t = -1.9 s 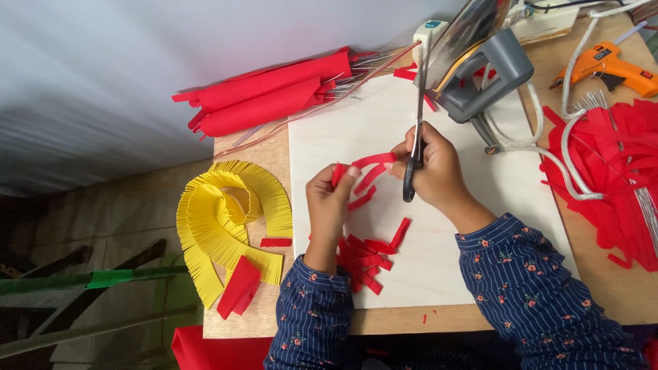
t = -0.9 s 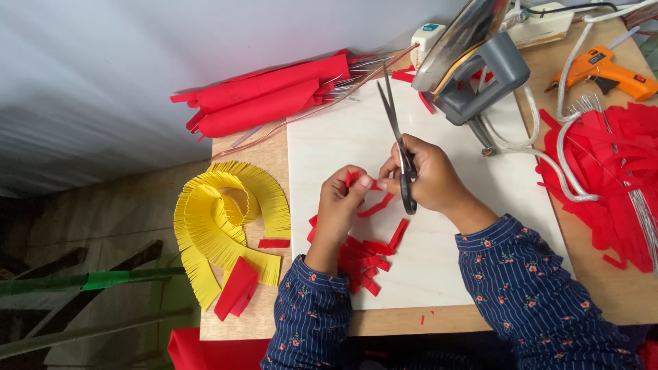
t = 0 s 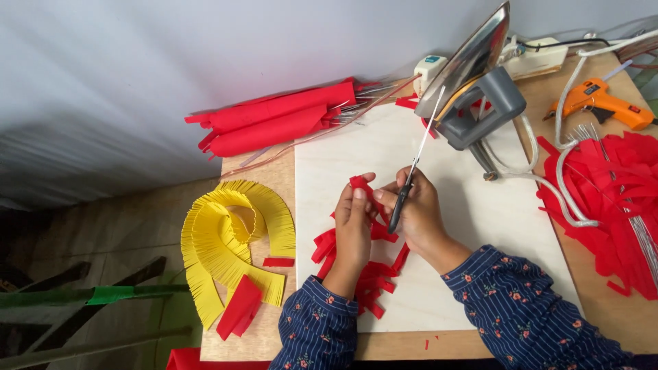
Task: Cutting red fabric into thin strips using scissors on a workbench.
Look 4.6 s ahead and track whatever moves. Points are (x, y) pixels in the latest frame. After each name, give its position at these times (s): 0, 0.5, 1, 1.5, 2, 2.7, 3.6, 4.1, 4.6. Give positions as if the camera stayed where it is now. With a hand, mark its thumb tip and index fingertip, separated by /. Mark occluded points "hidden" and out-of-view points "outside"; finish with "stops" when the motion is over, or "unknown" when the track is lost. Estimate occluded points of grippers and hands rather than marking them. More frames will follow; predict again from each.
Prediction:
black-handled scissors: (413, 170) (418, 168) (419, 165) (416, 163) (414, 161) (408, 167) (417, 170) (429, 169) (567, 230)
bunch of long red fabric strips: (368, 197) (373, 204) (382, 213) (381, 216) (376, 217) (380, 217) (386, 218) (389, 214) (424, 247)
left hand: (359, 188)/(374, 176) (371, 192)/(386, 198) (381, 193)/(397, 215) (382, 195)/(399, 209) (368, 193)/(385, 189) (373, 193)/(385, 183) (378, 195)/(387, 183) (389, 204)/(401, 198) (353, 201)/(366, 178)
right hand: (375, 192)/(399, 184) (377, 194)/(404, 183) (383, 193)/(404, 181) (381, 197)/(402, 178) (376, 200)/(400, 180) (380, 200)/(394, 187) (385, 189)/(407, 182) (387, 190)/(412, 179) (482, 239)/(535, 219)

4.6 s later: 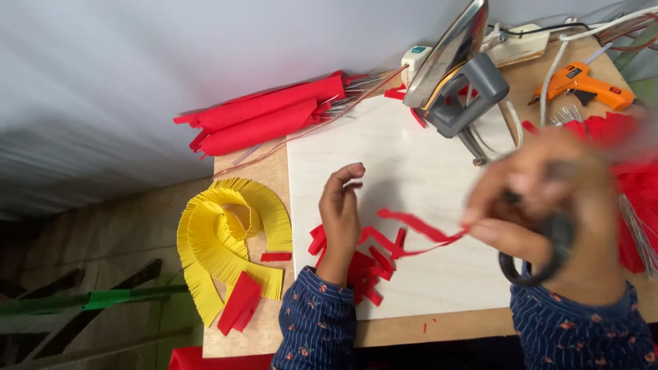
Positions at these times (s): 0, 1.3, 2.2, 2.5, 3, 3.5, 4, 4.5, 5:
black-handled scissors: (550, 206) (410, 212) (444, 161) (446, 173) (370, 189) (364, 167) (376, 159) (381, 151) (276, 241)
bunch of long red fabric strips: (416, 231) (349, 228) (366, 194) (378, 196) (375, 243) (369, 224) (369, 220) (371, 218) (402, 222)
left hand: (347, 193)/(358, 170) (324, 183)/(331, 185) (373, 186)/(370, 186) (380, 193)/(377, 188) (368, 188)/(385, 193) (367, 185)/(387, 190) (377, 192)/(393, 198) (381, 194)/(390, 201) (384, 198)/(391, 202)
right hand: (472, 220)/(519, 197) (414, 236)/(418, 225) (414, 193)/(435, 179) (449, 208)/(453, 203) (388, 224)/(396, 208) (379, 185)/(380, 179) (362, 190)/(374, 180) (378, 189)/(382, 175) (310, 226)/(290, 228)

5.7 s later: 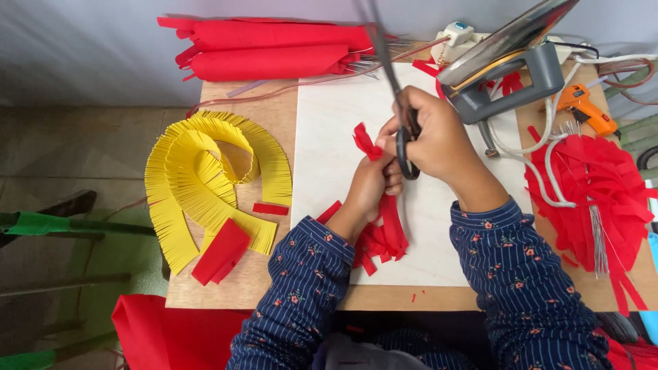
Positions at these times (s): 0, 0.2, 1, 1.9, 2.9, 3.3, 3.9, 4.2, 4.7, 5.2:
black-handled scissors: (397, 98) (426, 93) (505, 139) (470, 133) (479, 126) (477, 124) (472, 127) (470, 130) (448, 162) (422, 176)
bunch of long red fabric strips: (389, 206) (390, 201) (390, 200) (409, 198) (417, 201) (413, 211) (411, 211) (410, 214) (404, 209) (403, 210)
thin red fabric strip: (367, 143) (388, 135) (431, 152) (413, 182) hidden hidden hidden hidden hidden hidden
left hand: (394, 150)/(399, 155) (391, 148)/(392, 154) (417, 160)/(403, 169) (406, 159)/(423, 153) (422, 164)/(434, 176) (423, 169)/(434, 173) (415, 157)/(428, 177) (418, 159)/(428, 184) (402, 151)/(412, 169) (398, 150)/(408, 168)
right hand: (383, 143)/(396, 121) (401, 136)/(418, 118) (460, 139)/(495, 126) (423, 153)/(453, 150) (426, 161)/(457, 150) (426, 159)/(456, 149) (422, 160)/(454, 149) (423, 161)/(452, 151) (423, 186)/(435, 176) (409, 212)/(428, 205)

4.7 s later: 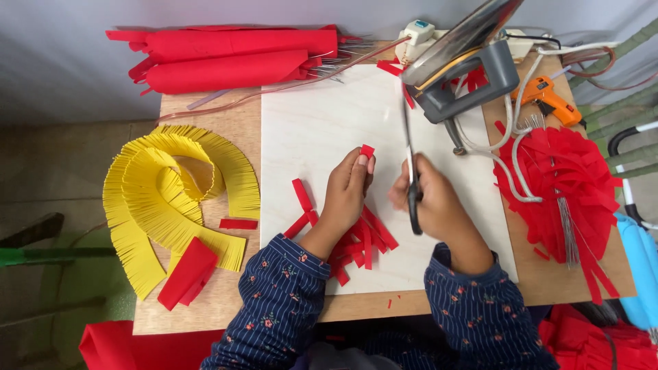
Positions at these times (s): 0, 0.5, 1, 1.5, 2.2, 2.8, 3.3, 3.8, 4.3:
black-handled scissors: (410, 164) (385, 180) (390, 185) (400, 191) (411, 205) (411, 206) (410, 205) (418, 216) (424, 210)
bunch of long red fabric strips: (368, 216) (366, 217) (362, 220) (360, 225) (353, 231) (353, 233) (354, 233) (348, 233) (343, 234)
left hand: (362, 157)/(374, 174) (359, 156)/(370, 173) (365, 157)/(373, 176) (371, 164)/(376, 183) (377, 179)/(375, 195) (381, 182)/(379, 198) (382, 184)/(380, 200) (379, 195)/(378, 211) (379, 193)/(377, 211)
right hand: (387, 191)/(399, 179) (374, 218)/(394, 210) (381, 219)/(394, 215) (396, 220)/(404, 219) (411, 234)/(420, 233) (409, 236)/(416, 232) (409, 234)/(418, 235) (416, 245)/(426, 241) (422, 238)/(433, 235)

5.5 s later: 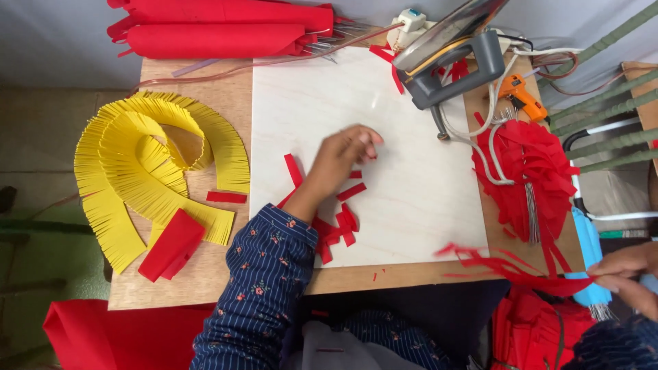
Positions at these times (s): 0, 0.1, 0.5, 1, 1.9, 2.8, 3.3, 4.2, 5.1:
black-handled scissors: hidden hidden (445, 151) (377, 141) (398, 88) (435, 105) (386, 122) (377, 103) (407, 91)
thin red fabric strip: (355, 175) (355, 175) (355, 175) (355, 175) (347, 113) (345, 114) (326, 131) (323, 153) (314, 155)
thin red fabric strip: (351, 191) (351, 191) (351, 191) (351, 191) (351, 191) (351, 191) (351, 191) (338, 122) (346, 88)
left hand: (364, 134)/(378, 145) (344, 117)/(358, 126) (259, 107)/(277, 113) (231, 118)/(257, 118) (354, 120)/(353, 109) (298, 102)/(302, 97) (267, 97)/(269, 87) (321, 104)/(328, 102) (294, 99)/(296, 98)

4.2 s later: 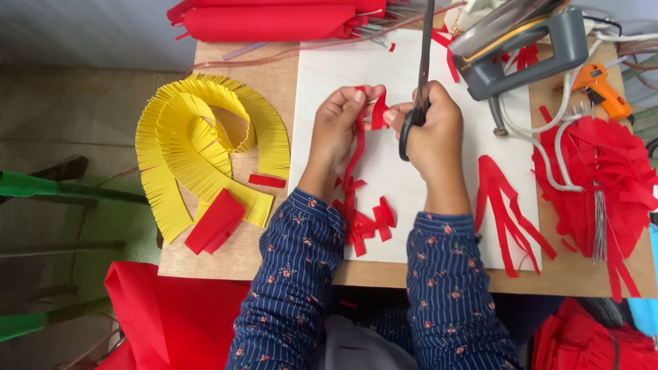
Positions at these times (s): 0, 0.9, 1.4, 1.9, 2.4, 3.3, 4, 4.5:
black-handled scissors: (422, 92) (458, 80) (461, 83) (442, 88) (409, 87) (413, 87) (444, 90) (387, 103)
thin red fabric strip: (359, 144) (347, 146) (358, 148) (364, 150) (366, 151) (380, 152) (383, 160) (347, 119)
thin red fabric strip: (377, 111) (389, 75) (372, 75) (374, 98) (373, 114) (367, 119) (377, 135) (346, 119)
left hand: (360, 91)/(368, 90) (332, 85)/(335, 84) (352, 91)/(353, 86) (376, 97)/(379, 96) (369, 96)/(375, 94) (370, 97)/(368, 92) (389, 108)/(399, 108) (301, 87)/(314, 88)
right hand: (391, 112)/(412, 106) (407, 90)/(435, 97) (405, 94)/(438, 92) (395, 99)/(421, 99) (379, 109)/(396, 107) (374, 105)/(392, 105) (391, 98)/(419, 100) (382, 144)/(392, 134)

